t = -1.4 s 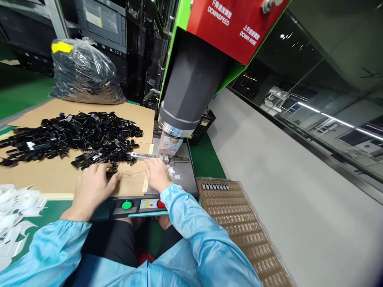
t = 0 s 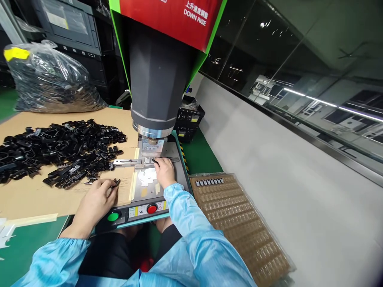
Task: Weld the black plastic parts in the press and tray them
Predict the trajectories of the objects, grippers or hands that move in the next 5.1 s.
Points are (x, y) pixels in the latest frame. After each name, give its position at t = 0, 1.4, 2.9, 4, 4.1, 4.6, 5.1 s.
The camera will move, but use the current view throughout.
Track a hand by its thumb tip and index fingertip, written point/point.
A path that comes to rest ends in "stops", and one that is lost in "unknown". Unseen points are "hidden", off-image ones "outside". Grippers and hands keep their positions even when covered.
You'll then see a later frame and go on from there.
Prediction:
small black plastic part: (116, 183) (147, 161) hidden (145, 160) (145, 159) (149, 184) (150, 190)
small black plastic part: (154, 161) (153, 161) hidden (153, 160) (154, 160) (156, 183) (156, 189)
left hand: (116, 187)/(114, 186) (117, 207)/(122, 184) (145, 182)/(141, 178) (153, 162)/(149, 158) (152, 160)/(148, 159) (152, 190)/(147, 183) (152, 197)/(148, 188)
right hand: (156, 163)/(154, 159) (180, 196)/(178, 180) (167, 177)/(168, 174) (151, 162)/(154, 157) (152, 161)/(154, 158) (154, 190)/(155, 180) (155, 196)/(155, 185)

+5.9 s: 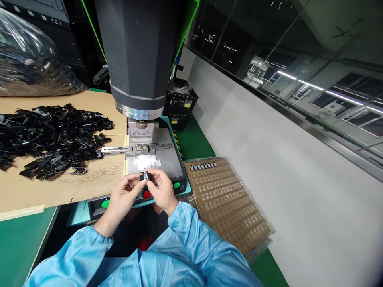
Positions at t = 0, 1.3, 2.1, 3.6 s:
small black plastic part: (142, 176) (139, 181) (145, 183) (144, 179)
small black plastic part: (150, 176) (155, 177) (160, 182) (161, 176)
right hand: (147, 182)/(148, 173) (150, 181)/(151, 171) (152, 181)/(151, 181) (160, 178)/(159, 171)

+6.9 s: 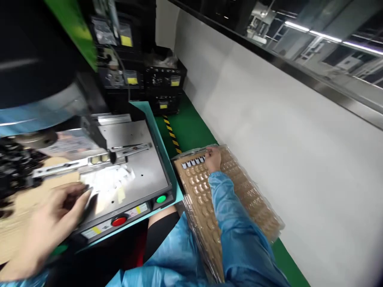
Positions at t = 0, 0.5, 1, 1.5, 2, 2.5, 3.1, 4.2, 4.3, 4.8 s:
small black plastic part: hidden hidden hidden hidden hidden hidden hidden outside outside (90, 158)
small black plastic part: hidden hidden hidden hidden hidden hidden hidden outside (7, 212) (108, 154)
small white piece: hidden hidden hidden hidden (125, 189) (77, 172) hidden hidden hidden hidden
small white piece: hidden hidden hidden (131, 170) (132, 173) (124, 165) hidden hidden hidden hidden
left hand: (87, 195)/(83, 192) (102, 194)/(102, 183) (117, 184)/(116, 178) (123, 181)/(119, 176) (126, 191)/(125, 189) (72, 175)/(81, 169) (99, 168)/(103, 156) outside outside (78, 169)/(83, 162)
right hand: (207, 152)/(204, 149) (129, 178)/(132, 173) (133, 174)/(133, 172) (135, 172)/(135, 172) (137, 172)/(136, 172) (129, 163)/(128, 162) (103, 167)/(101, 156) outside (9, 215)/(12, 208) (109, 158)/(106, 152)

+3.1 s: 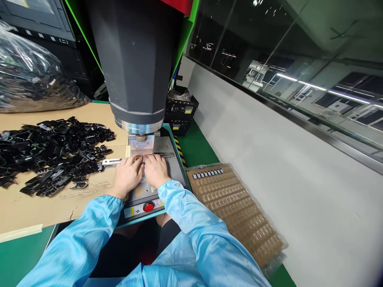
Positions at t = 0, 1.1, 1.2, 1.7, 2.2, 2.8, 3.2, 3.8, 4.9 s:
small black plastic part: hidden (64, 188) (63, 190) (134, 158) (138, 160) (139, 158) hidden hidden (136, 157)
small black plastic part: hidden (78, 186) (86, 185) (147, 157) (145, 159) (145, 159) hidden hidden (146, 156)
left hand: (141, 165)/(143, 158) (62, 190)/(63, 186) (64, 191)/(64, 187) (132, 163)/(133, 159) (140, 163)/(139, 156) (106, 213)/(110, 188) (112, 210)/(112, 188) (112, 208)/(111, 189) (144, 158)/(140, 158)
right hand: (144, 165)/(143, 157) (81, 188)/(81, 185) (90, 186)/(90, 183) (148, 159)/(146, 155) (146, 165)/(145, 156) (180, 195)/(176, 180) (161, 178)/(159, 170) (157, 172)/(154, 166) (143, 157)/(146, 153)

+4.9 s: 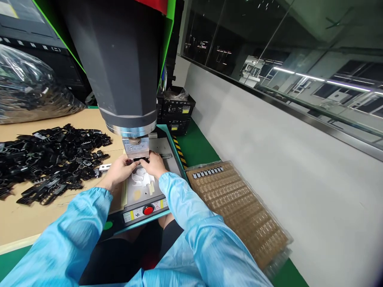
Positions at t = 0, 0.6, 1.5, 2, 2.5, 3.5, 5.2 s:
small black plastic part: (134, 160) (140, 196) (135, 203) (137, 204) (138, 206) (142, 213) hidden
small black plastic part: (144, 159) (146, 192) (149, 199) (149, 201) (150, 200) (148, 214) (229, 167)
left hand: (142, 161)/(138, 161) (142, 202)/(138, 193) (134, 203)/(137, 195) (135, 204)/(139, 194) (136, 206)/(140, 195) (143, 214)/(142, 207) unknown
right hand: (141, 160)/(143, 156) (146, 199)/(146, 188) (149, 197)/(148, 189) (149, 200)/(147, 192) (147, 203)/(148, 192) (148, 221)/(149, 206) (228, 172)/(229, 168)

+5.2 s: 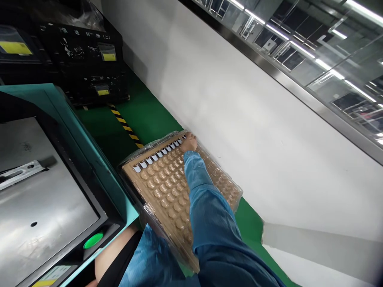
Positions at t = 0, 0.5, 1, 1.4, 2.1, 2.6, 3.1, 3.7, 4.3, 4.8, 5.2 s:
right hand: (185, 141)/(186, 136) (185, 140)/(185, 137) (73, 182)/(53, 179) outside (3, 219)/(0, 218) outside outside outside outside outside unknown

